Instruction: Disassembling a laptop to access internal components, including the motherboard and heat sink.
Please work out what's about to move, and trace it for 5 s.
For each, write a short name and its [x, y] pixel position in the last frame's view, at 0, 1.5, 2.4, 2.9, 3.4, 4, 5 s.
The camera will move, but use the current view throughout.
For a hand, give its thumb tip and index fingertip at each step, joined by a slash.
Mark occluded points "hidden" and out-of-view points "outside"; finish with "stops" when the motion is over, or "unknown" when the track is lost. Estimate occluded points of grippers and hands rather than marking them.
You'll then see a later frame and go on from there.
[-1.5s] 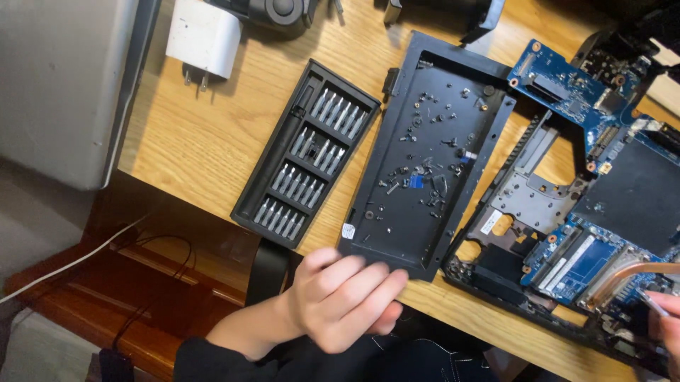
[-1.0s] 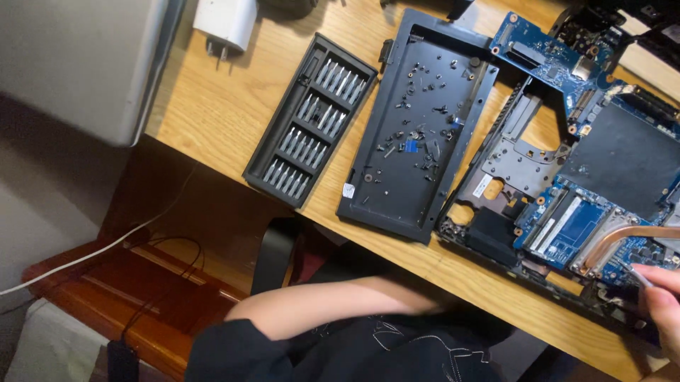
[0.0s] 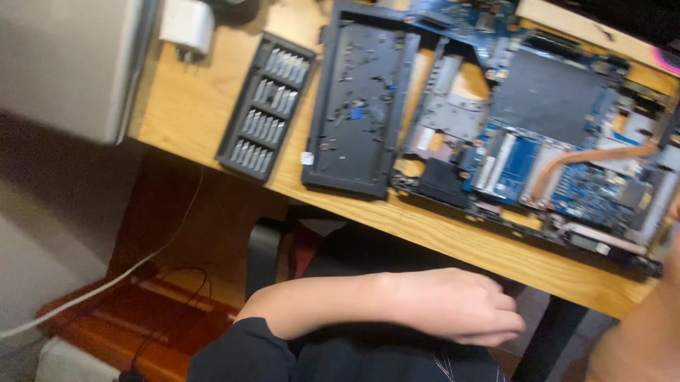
slim silver precision screwdriver: hidden [545, 284] [510, 284] [605, 311] [653, 325] hidden hidden
open black laptop chassis with screen: [542, 117] [512, 116] [566, 134] [579, 159] [582, 177] [612, 164] [632, 137]
blue motherboard with copper heat pipe: [542, 127] [542, 127] [560, 142] [573, 160] [577, 183] [595, 161] [598, 161]
left hand: [497, 329]/[494, 317] [467, 230]/[499, 173] [511, 228]/[525, 217] [539, 245]/[546, 234] [538, 243]/[543, 232] [540, 237]/[533, 228] [508, 239]/[521, 230]
right hand: [650, 164]/[641, 151] [544, 285]/[558, 265] [521, 284]/[526, 260] [595, 292]/[591, 287] [631, 297]/[611, 300] [570, 158]/[588, 132] outside

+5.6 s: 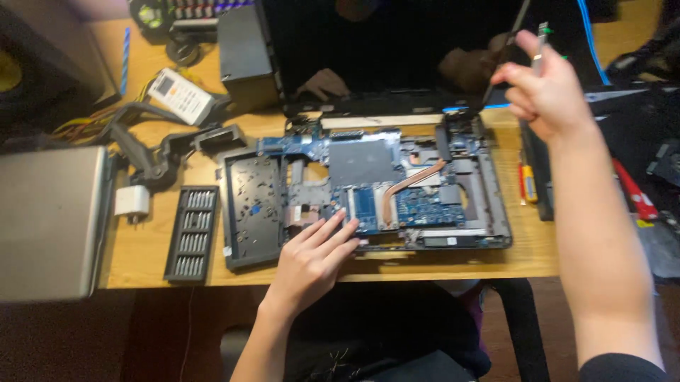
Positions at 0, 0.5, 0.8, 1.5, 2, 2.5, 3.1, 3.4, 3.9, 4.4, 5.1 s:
slim silver precision screwdriver: [540, 49] [549, 47] [546, 46] [554, 107] [448, 281] [424, 299] [440, 299] [443, 302] [447, 300] [446, 299] [462, 286]
tiny metal bracket: hidden hidden hidden hidden hidden hidden [402, 287] [402, 284] [406, 285] [401, 282] [417, 269]
left hand: [345, 252]/[354, 240] [347, 248]/[354, 234] [351, 247]/[355, 229] [367, 255]/[368, 233] [401, 285]/[399, 273] [400, 313]/[402, 306] [392, 292]/[392, 283] [394, 288]/[394, 279] [399, 290]/[398, 281] [401, 291]/[401, 280] [413, 276]/[417, 259]
right hand: [511, 73]/[522, 33] [515, 55]/[512, 37] [513, 49]/[511, 34] [505, 123]/[501, 124] [412, 285]/[408, 276] [416, 321]/[406, 293] [427, 306]/[415, 285] [425, 304]/[415, 287] [430, 304]/[418, 287] [427, 301]/[416, 285] [445, 284]/[434, 268]

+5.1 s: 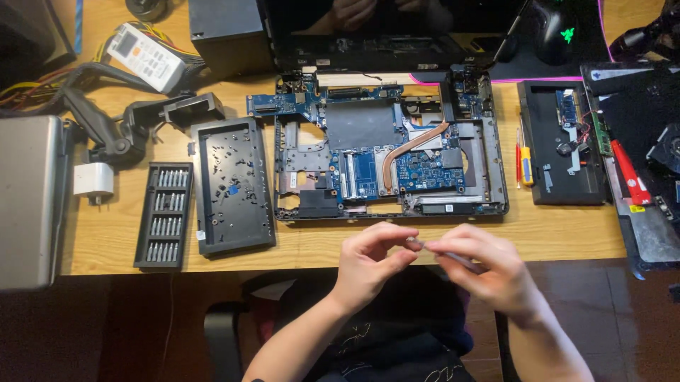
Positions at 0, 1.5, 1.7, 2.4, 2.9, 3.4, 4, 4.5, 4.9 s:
slim silver precision screwdriver: [460, 260] [441, 115] [438, 113] [414, 119] [413, 117] [413, 116] [417, 117] hidden hidden
tiny metal bracket: [414, 244] [414, 122] [415, 121] hidden hidden hidden hidden hidden hidden
left hand: [411, 251]/[414, 234] [455, 195]/[422, 146] [455, 195]/[422, 145] [456, 195]/[426, 147] [458, 191]/[428, 144] [457, 193]/[427, 146] [456, 192]/[427, 148] [454, 191]/[427, 145] [452, 188]/[429, 146]
right hand: [442, 259]/[433, 243] [437, 125]/[426, 111] [434, 124]/[427, 111] [421, 113]/[421, 105] [426, 112]/[422, 105] [427, 116]/[428, 108] [427, 119]/[439, 108] [427, 119]/[428, 109] [426, 117]/[430, 108]

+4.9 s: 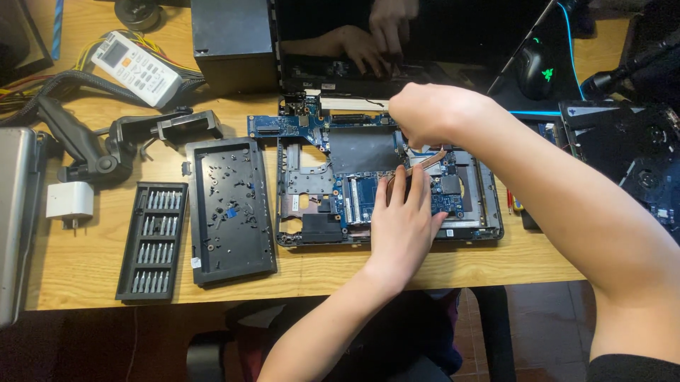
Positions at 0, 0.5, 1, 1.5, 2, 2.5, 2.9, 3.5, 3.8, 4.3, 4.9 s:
right hand: [421, 146]/[423, 138] [420, 142]/[422, 134] [415, 147]/[419, 141] [426, 151]/[421, 141] [434, 156]/[423, 130] [432, 146]/[425, 132] [430, 145]/[424, 129] [425, 143]/[421, 132] [426, 149]/[416, 139] [429, 149]/[418, 137] [419, 144]/[421, 129]

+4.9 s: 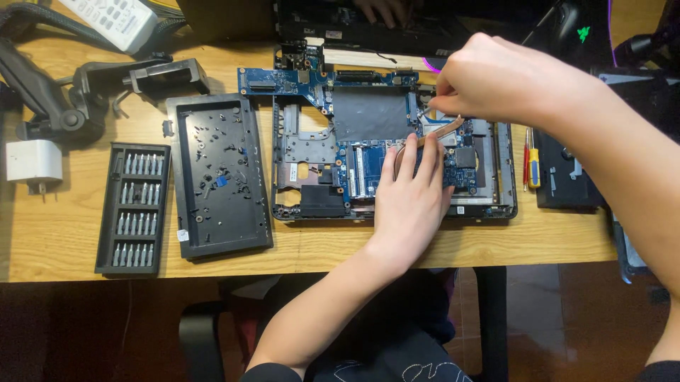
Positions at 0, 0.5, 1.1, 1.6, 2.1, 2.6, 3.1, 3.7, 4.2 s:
slim silver precision screwdriver: [428, 108] [432, 107] [428, 107] [461, 145] [476, 143] [462, 150] [521, 143] hidden hidden
blue motherboard with copper heat pipe: [379, 134] [379, 134] [379, 134] [379, 134] [379, 134] [379, 134] [379, 134] [376, 142] [389, 164]
left hand: [448, 190]/[436, 141] [448, 190]/[435, 143] [449, 189]/[435, 142] [447, 191]/[437, 147] [448, 191]/[438, 147] [446, 193]/[437, 147] [399, 183]/[387, 139] [347, 180]/[325, 161] [360, 222]/[341, 190]
right hand: [438, 108]/[441, 90] [437, 106]/[440, 96] [437, 109]/[432, 95] [468, 146]/[466, 130] [472, 147]/[470, 132] [464, 150]/[466, 141] [511, 146]/[513, 126] [444, 128]/[456, 107] [478, 128]/[495, 85]

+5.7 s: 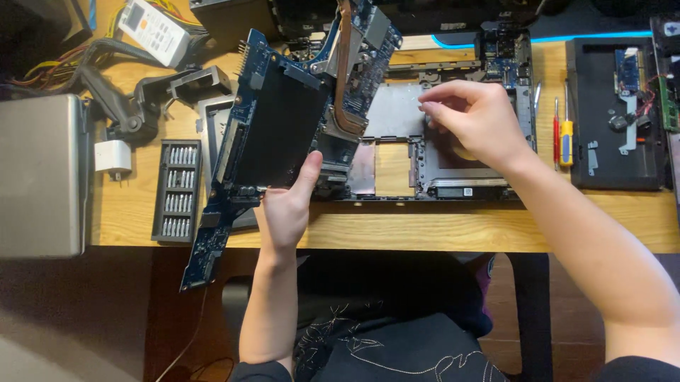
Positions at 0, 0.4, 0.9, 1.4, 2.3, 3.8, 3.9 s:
blue motherboard with copper heat pipe: [308, 119] [308, 115] [302, 120] [303, 120] [311, 132] [270, 139] [266, 138]
tiny metal bracket: [421, 105] [426, 103] [426, 101] [425, 103] [429, 106] [436, 106] [435, 106]
left hand: [317, 156]/[312, 142] [316, 156]/[311, 139] [296, 164]/[290, 137] [300, 164]/[292, 136] [307, 175]/[300, 150] [277, 171]/[262, 150] [272, 172]/[255, 149]
right hand: [425, 109]/[421, 101] [434, 103]/[428, 101] [433, 105]/[430, 101] [431, 107]/[429, 106] [434, 108]/[432, 106] [440, 109]/[436, 105] [440, 110]/[437, 106]

